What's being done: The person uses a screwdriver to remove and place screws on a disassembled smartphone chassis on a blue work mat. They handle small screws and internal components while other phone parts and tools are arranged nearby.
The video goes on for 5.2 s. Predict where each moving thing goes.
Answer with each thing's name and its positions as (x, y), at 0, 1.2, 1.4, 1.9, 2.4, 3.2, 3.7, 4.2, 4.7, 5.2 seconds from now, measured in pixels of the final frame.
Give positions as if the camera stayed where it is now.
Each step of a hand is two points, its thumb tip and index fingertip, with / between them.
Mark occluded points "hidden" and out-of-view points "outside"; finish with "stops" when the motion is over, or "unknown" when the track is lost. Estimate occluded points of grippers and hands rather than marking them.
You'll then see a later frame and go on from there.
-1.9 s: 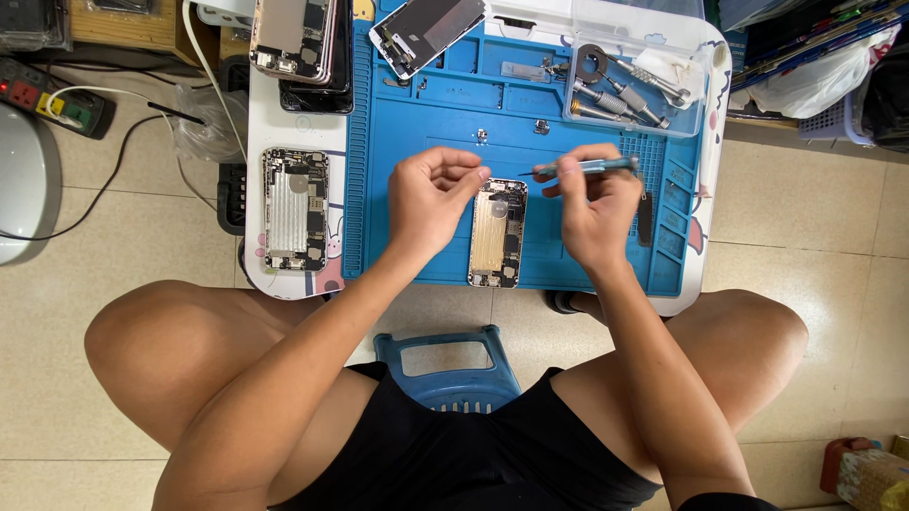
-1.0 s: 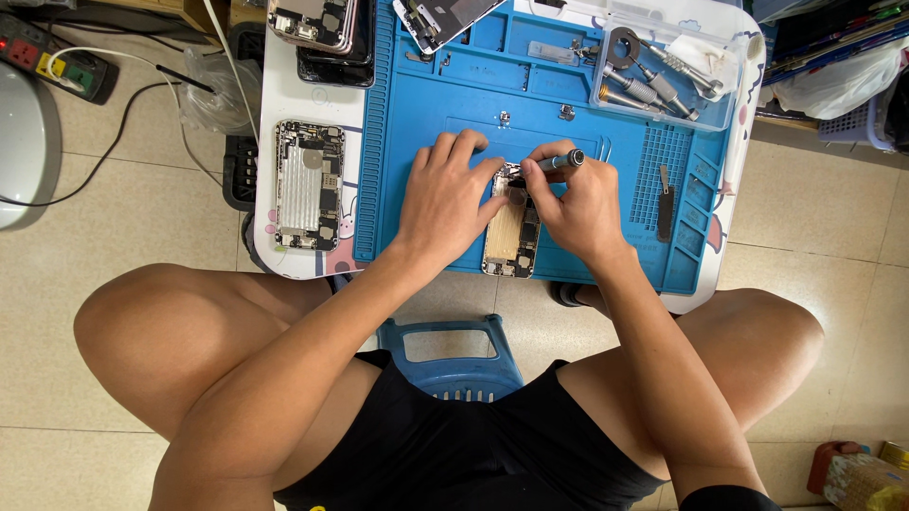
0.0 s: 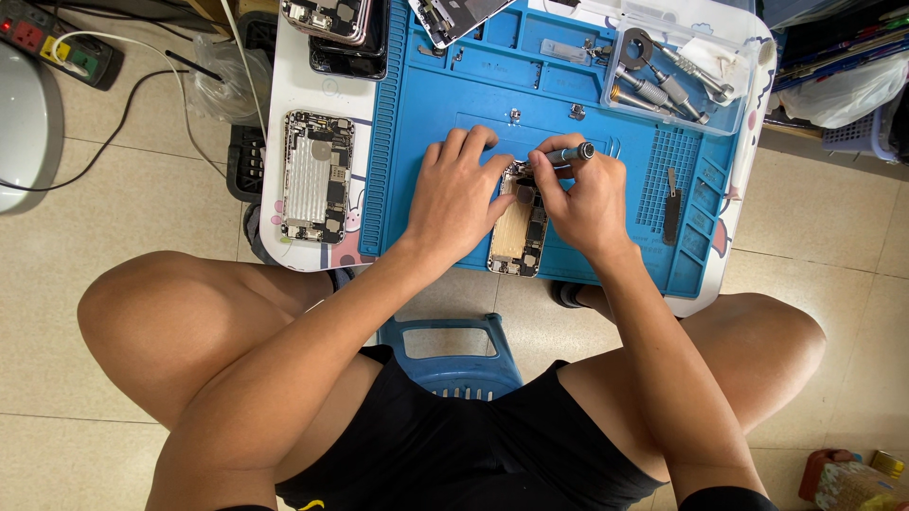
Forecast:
blue-silver precision screwdriver: (558, 156) (560, 157) (559, 157) (554, 152) (555, 153) hidden hidden hidden hidden (537, 155)
right hand: (537, 156)/(540, 156) (538, 155)/(541, 155) (536, 154)/(541, 155) (527, 151)/(531, 148) (540, 145)/(544, 136) (524, 137)/(530, 137) (520, 137)/(533, 141) (526, 128)/(542, 140) (535, 156)/(529, 144) (533, 160)/(534, 150)

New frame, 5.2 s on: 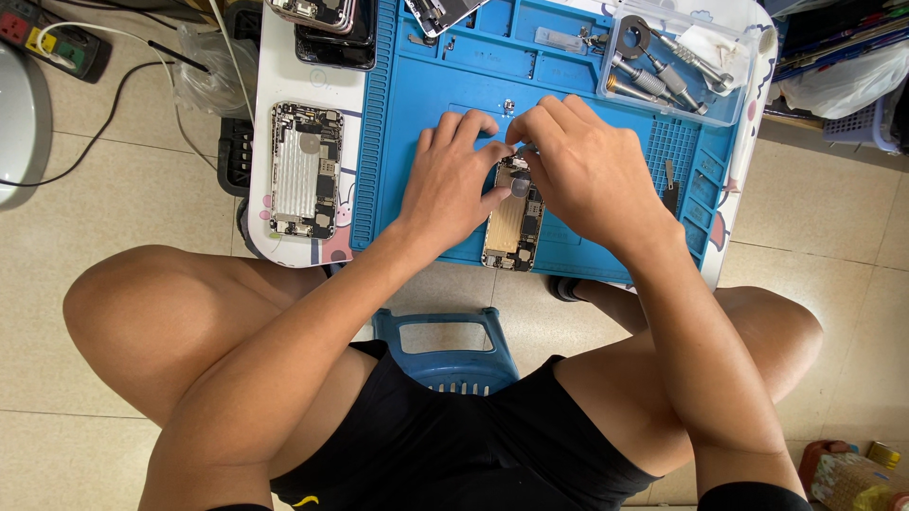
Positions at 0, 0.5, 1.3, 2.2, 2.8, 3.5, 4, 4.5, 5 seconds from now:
right hand: (527, 153)/(528, 143) (536, 145)/(539, 130) (536, 143)/(539, 132) (523, 141)/(535, 129) (531, 136)/(525, 128) (530, 133)/(528, 126) (531, 132)/(530, 127) (524, 137)/(518, 126) (531, 138)/(524, 122)

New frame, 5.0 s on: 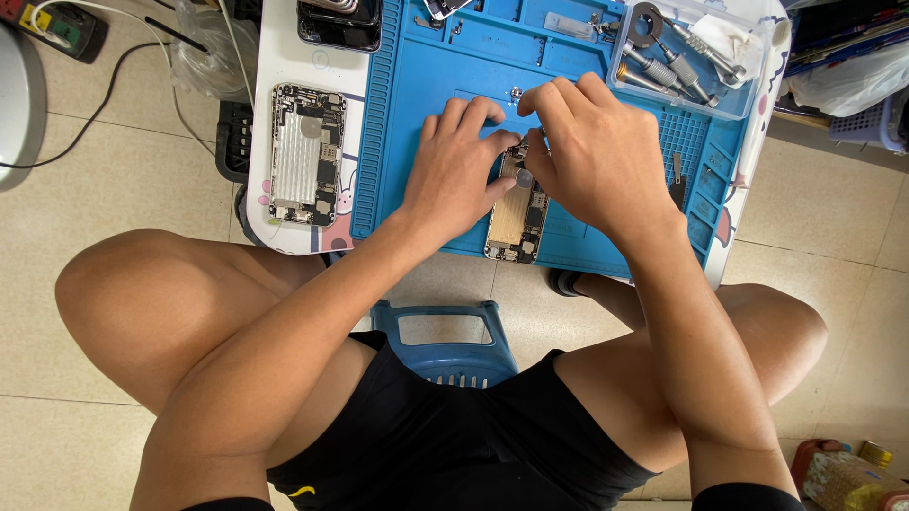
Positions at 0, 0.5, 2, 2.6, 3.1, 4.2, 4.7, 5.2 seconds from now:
blue-silver precision screwdriver: hidden (538, 136) (532, 138) (555, 132) (627, 137) (714, 193) (608, 189) (622, 199)
open phone chassis with gold battery bay: (517, 203) (517, 203) (518, 203) (519, 203) (522, 203) (526, 200) (506, 183) (505, 177)
left hand: (514, 182)/(513, 144) (514, 180)/(510, 146) (515, 182)/(509, 144) (512, 184)/(508, 146) (505, 179)/(521, 160) (554, 228)/(541, 138) (500, 221)/(526, 184) (542, 189)/(545, 172)
right hand: (540, 125)/(533, 109) (518, 132)/(535, 112) (550, 138)/(532, 127) (554, 137)/(551, 121) (619, 116)/(642, 117) (738, 179)/(715, 186) (621, 180)/(601, 174) (613, 184)/(604, 185)

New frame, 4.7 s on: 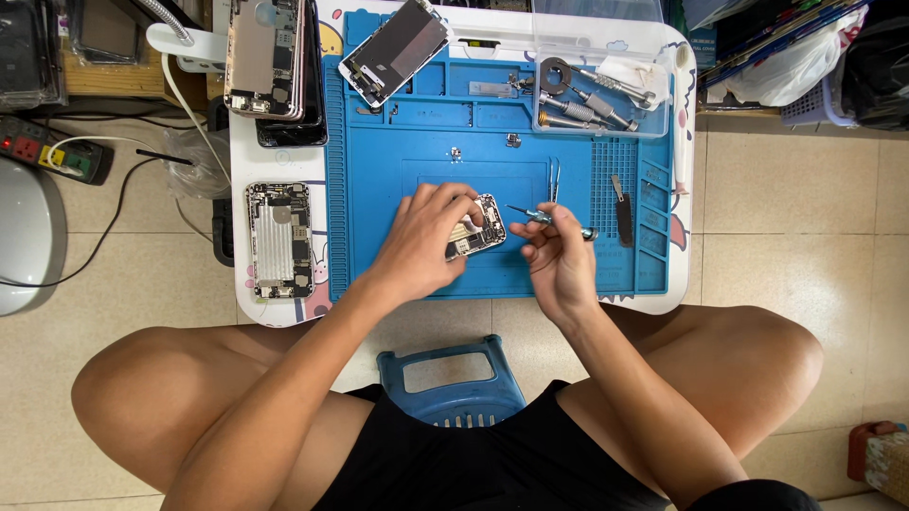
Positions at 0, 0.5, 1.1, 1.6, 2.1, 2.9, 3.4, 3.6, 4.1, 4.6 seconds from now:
blue-silver precision screwdriver: (551, 220) (567, 226) (565, 238) (566, 238) (568, 237) (538, 203) (531, 202) stops
left hand: (459, 265)/(474, 230) (487, 232)/(486, 217) (510, 237)/(509, 231) (507, 237)/(510, 235) (507, 238)/(509, 235) (486, 253)/(480, 221) stops
right hand: (560, 211)/(542, 208) (555, 215)/(548, 216) (548, 232)/(542, 231) (546, 234)/(541, 234) (543, 231)/(540, 231) (509, 195)/(513, 208) stops

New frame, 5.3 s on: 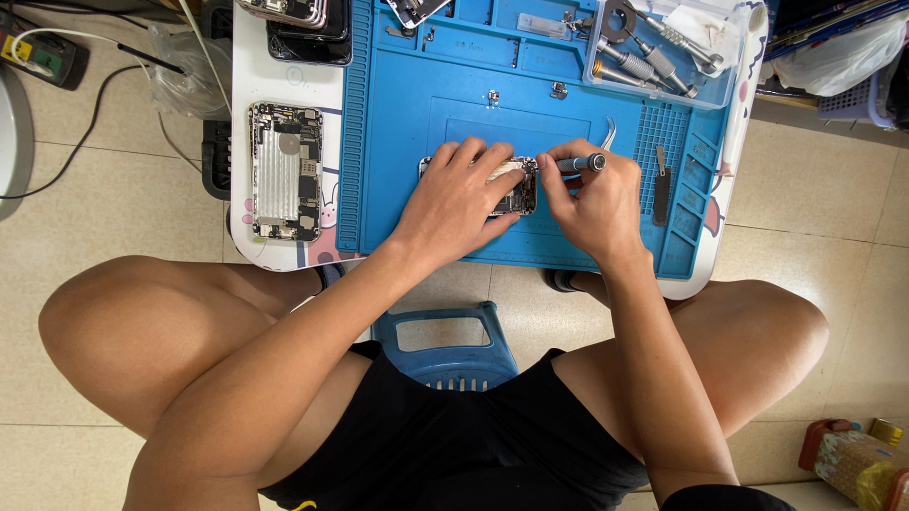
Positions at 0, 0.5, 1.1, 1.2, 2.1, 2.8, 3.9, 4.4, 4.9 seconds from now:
left hand: (515, 214)/(515, 181) (514, 215)/(513, 180) (514, 213)/(514, 180) (514, 213)/(514, 181) (513, 214)/(514, 180) (515, 215)/(514, 179) (524, 221)/(528, 165) stops
right hand: (544, 153)/(549, 162) (545, 151)/(548, 161) (543, 151)/(548, 162) (544, 150)/(549, 161) (539, 156)/(546, 150) (542, 144)/(570, 130) (553, 142)/(559, 134) (555, 148)/(561, 145) (551, 155)/(565, 159)

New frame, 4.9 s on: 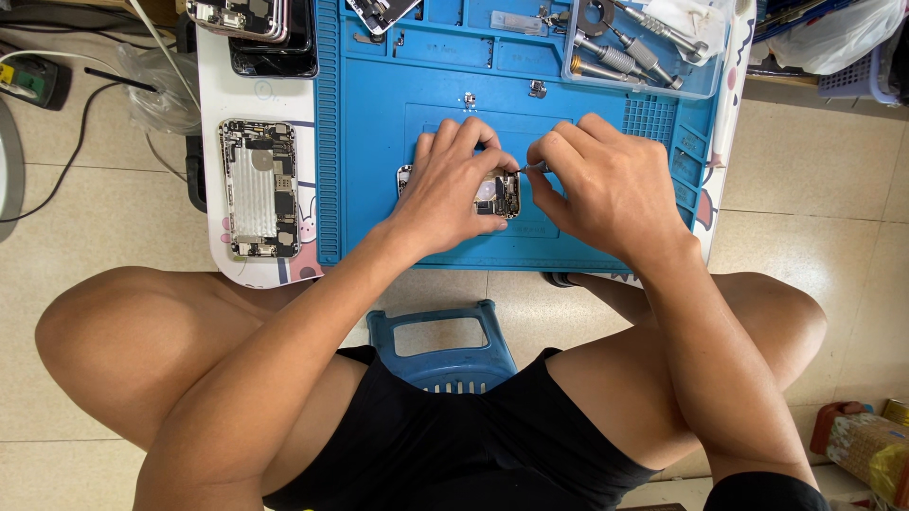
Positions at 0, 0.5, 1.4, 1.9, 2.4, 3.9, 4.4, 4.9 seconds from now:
right hand: (529, 162)/(543, 166) (533, 158)/(541, 164) (539, 156)/(540, 155) (534, 145)/(535, 145) (533, 149)/(532, 142) (537, 160)/(529, 145) (541, 169)/(535, 156) (537, 176)/(532, 158)

